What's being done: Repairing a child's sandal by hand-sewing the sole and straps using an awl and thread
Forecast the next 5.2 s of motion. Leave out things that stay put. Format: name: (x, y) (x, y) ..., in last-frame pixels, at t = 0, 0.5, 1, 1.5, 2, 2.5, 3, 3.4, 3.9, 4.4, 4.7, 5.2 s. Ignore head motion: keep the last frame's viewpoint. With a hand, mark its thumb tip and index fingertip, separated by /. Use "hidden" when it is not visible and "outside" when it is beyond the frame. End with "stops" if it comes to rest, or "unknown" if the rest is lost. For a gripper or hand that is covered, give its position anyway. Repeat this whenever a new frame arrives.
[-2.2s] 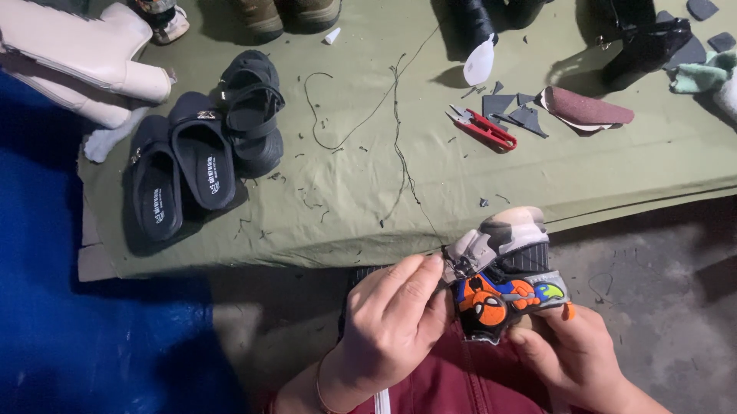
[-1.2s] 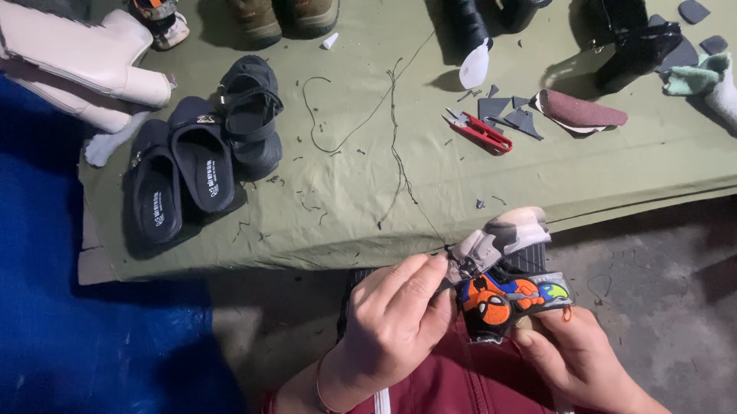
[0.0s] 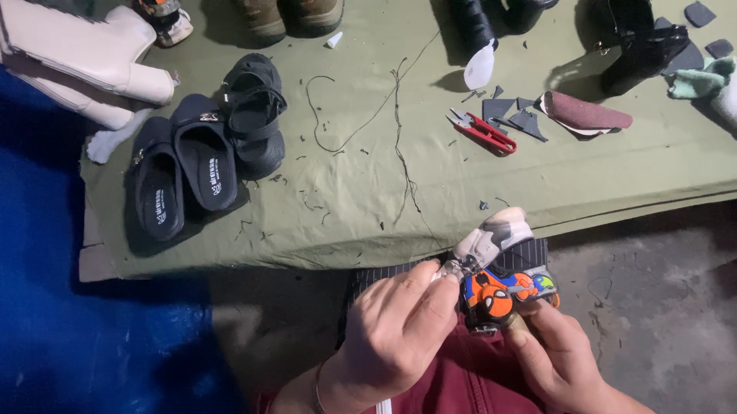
child's Spider-Man sandal: (493, 274) (499, 283) (498, 283) (493, 275) (493, 274) (494, 274) (501, 280) (503, 281) (481, 293) (479, 288) (483, 284) (489, 263)
left hand: (449, 294)/(450, 281) (453, 299)/(458, 290) (456, 313)/(456, 291) (450, 301)/(454, 285) (457, 299)/(455, 282) (457, 300)/(458, 284) (460, 307)/(461, 294) (462, 308)/(463, 298) (427, 271)/(433, 263) (445, 275)/(451, 271) (436, 273)/(441, 271) (449, 277)/(444, 276)
right hand: (514, 327)/(495, 307) (514, 335)/(514, 304) (507, 328)/(494, 308) (517, 318)/(498, 316) (512, 316)/(497, 301) (512, 325)/(531, 325) (516, 328)/(532, 329) (512, 320)/(498, 305) (515, 322)/(501, 311) (512, 319)/(506, 310) (511, 311)/(500, 299) (508, 308)/(499, 307)

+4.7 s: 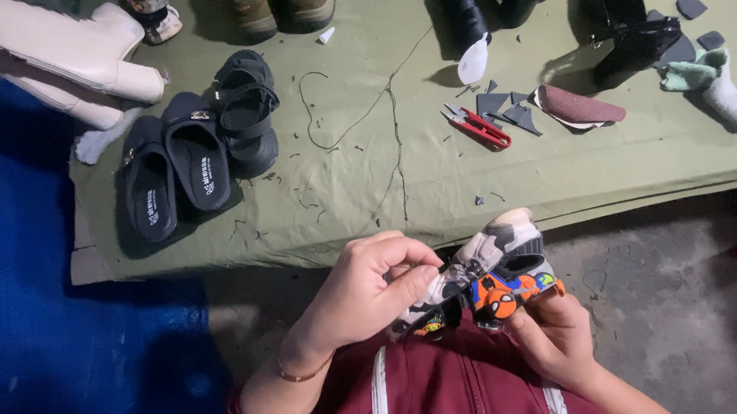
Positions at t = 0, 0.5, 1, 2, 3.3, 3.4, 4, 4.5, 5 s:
child's Spider-Man sandal: (479, 281) (485, 260) (456, 226) (447, 228) (453, 227) (453, 227) (455, 228) (452, 231) (415, 211)
wooden-handled awl: hidden hidden hidden hidden (475, 268) (474, 270) (482, 271) (498, 268) (516, 265)
left hand: (431, 271)/(437, 269) (445, 275)/(440, 274) (414, 226)/(410, 245) (406, 220)/(397, 235) (409, 218)/(406, 220) (407, 217)/(406, 219) (414, 223)/(409, 204) (408, 224)/(402, 207) (377, 217)/(366, 194)
right hand: (508, 307)/(496, 295) (504, 304)/(496, 303) (470, 266)/(465, 265) (470, 273)/(471, 264) (479, 282)/(471, 269) (479, 288)/(482, 270) (494, 282)/(473, 276) (493, 288)/(481, 265) (527, 274)/(505, 257)

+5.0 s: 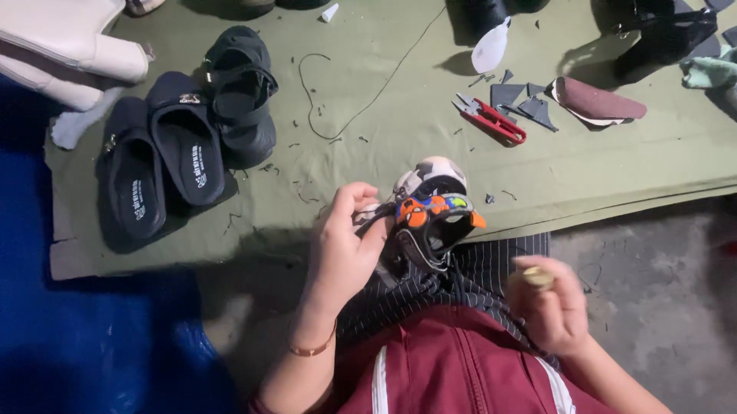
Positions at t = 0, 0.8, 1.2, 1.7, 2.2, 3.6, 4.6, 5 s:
child's Spider-Man sandal: (426, 216) (443, 212) (440, 208) (447, 219) (465, 229) (460, 223) (457, 233) (449, 224)
wooden-handled awl: (534, 277) (493, 242) (492, 250) (531, 273) (559, 286) (510, 161) stops
left hand: (384, 221)/(373, 197) (410, 228)/(396, 214) (402, 221)/(393, 208) (408, 222)/(398, 206) (422, 226)/(421, 215) (421, 240)/(407, 250) (412, 236)/(407, 229) (415, 219)/(415, 218)
right hand: (543, 284)/(520, 266) (466, 244)/(481, 241) (462, 246)/(461, 244) (480, 280)/(478, 284) (503, 289)/(499, 292) (481, 262)/(474, 260) (476, 268)/(470, 275) (475, 249)/(460, 245)

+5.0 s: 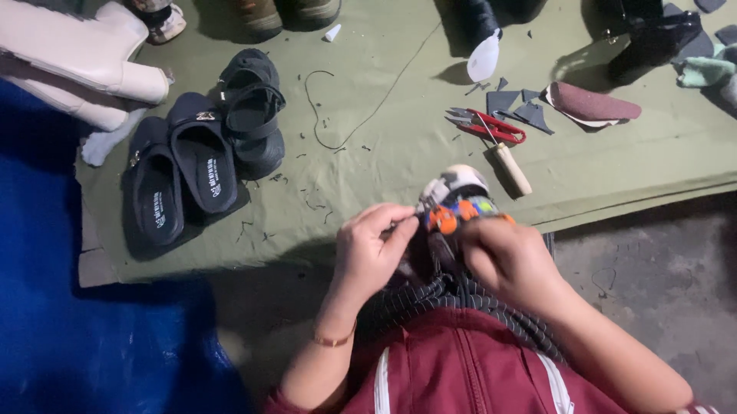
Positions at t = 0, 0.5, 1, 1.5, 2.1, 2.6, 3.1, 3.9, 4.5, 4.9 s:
child's Spider-Man sandal: (447, 221) (414, 210) (414, 208) (418, 205) (425, 202) (424, 201) (416, 192) (415, 191) (412, 190) (418, 198)
black sewing thread strand: hidden (389, 185) (379, 149) (358, 140) (355, 144) (355, 148) (356, 146) (355, 146) (348, 150) (342, 151)
left hand: (414, 217)/(414, 215) (388, 194)/(385, 196) (356, 121)/(350, 119) (403, 196)/(400, 182) (401, 193)/(401, 180) (396, 196)/(398, 183) (396, 200)/(391, 188) (384, 195)/(387, 188) (387, 199)/(385, 192) (384, 199)/(385, 194)
right hand: (473, 246)/(459, 241) (445, 202)/(438, 198) (443, 206)/(435, 200) (443, 206)/(433, 199) (449, 220)/(438, 213) (464, 226)/(452, 218) (425, 205)/(418, 200) (415, 202)/(414, 203) (420, 202)/(424, 204) (429, 230)/(424, 236)

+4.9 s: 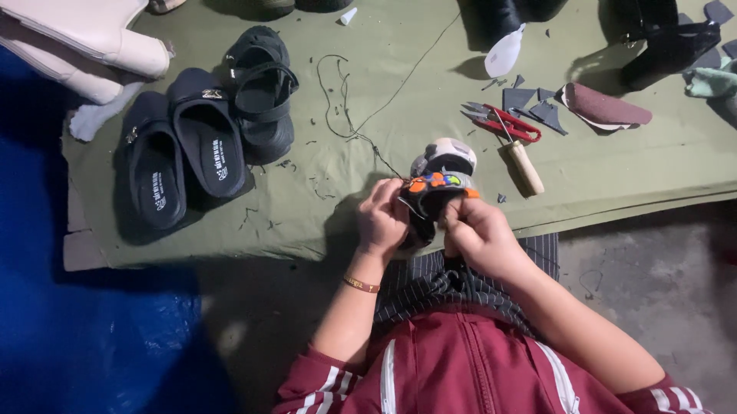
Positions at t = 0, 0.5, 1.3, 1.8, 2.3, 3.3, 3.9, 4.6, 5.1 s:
child's Spider-Man sandal: (435, 191) (420, 188) (435, 186) (440, 189) (440, 190) (443, 189) (466, 201) (521, 252) (507, 266)
black sewing thread strand: (364, 138) (365, 138) (368, 138) (370, 139) (374, 136) (376, 134) (394, 142) (443, 211) (463, 205)
left hand: (401, 190)/(402, 185) (393, 182)/(395, 182) (402, 192)/(402, 182) (414, 199)/(404, 184) (407, 194)/(410, 186) (413, 193)/(413, 187) (446, 218)/(429, 188) (471, 257)/(471, 267) (502, 271)/(497, 286)
right hand: (448, 223)/(443, 230) (453, 243)/(445, 241) (432, 208)/(429, 205) (448, 216)/(440, 216) (447, 221)/(447, 231) (440, 212)/(454, 223) (473, 239)/(475, 231) (572, 271)/(569, 255) (507, 262)/(508, 264)

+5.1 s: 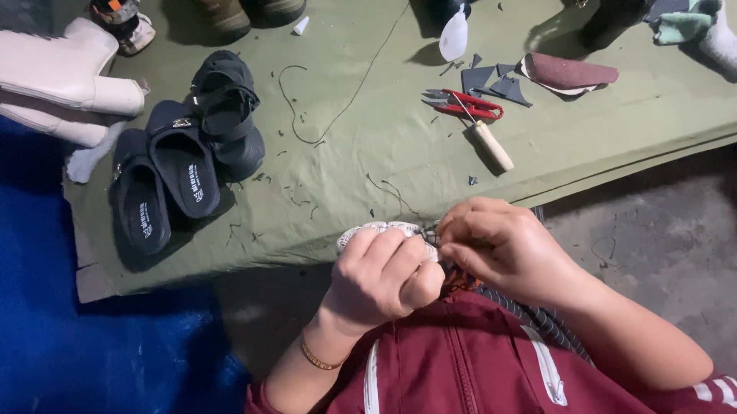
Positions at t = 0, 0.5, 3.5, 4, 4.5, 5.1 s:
child's Spider-Man sandal: (431, 251) (449, 272) (422, 307) (408, 297) (394, 230) (382, 228)
wooden-handled awl: (487, 138) (487, 138) (487, 138) (487, 138) (470, 127) (503, 190)
black sewing thread strand: (397, 197) (490, 186) hidden hidden (342, 122) (342, 122)
left hand: (426, 255)/(423, 271) (408, 244)/(411, 257) (408, 281)/(419, 256) (386, 273)/(390, 243) (359, 231)/(358, 212) (350, 244)/(348, 213)
right hand: (445, 245)/(448, 247) (538, 161)/(532, 162) unknown

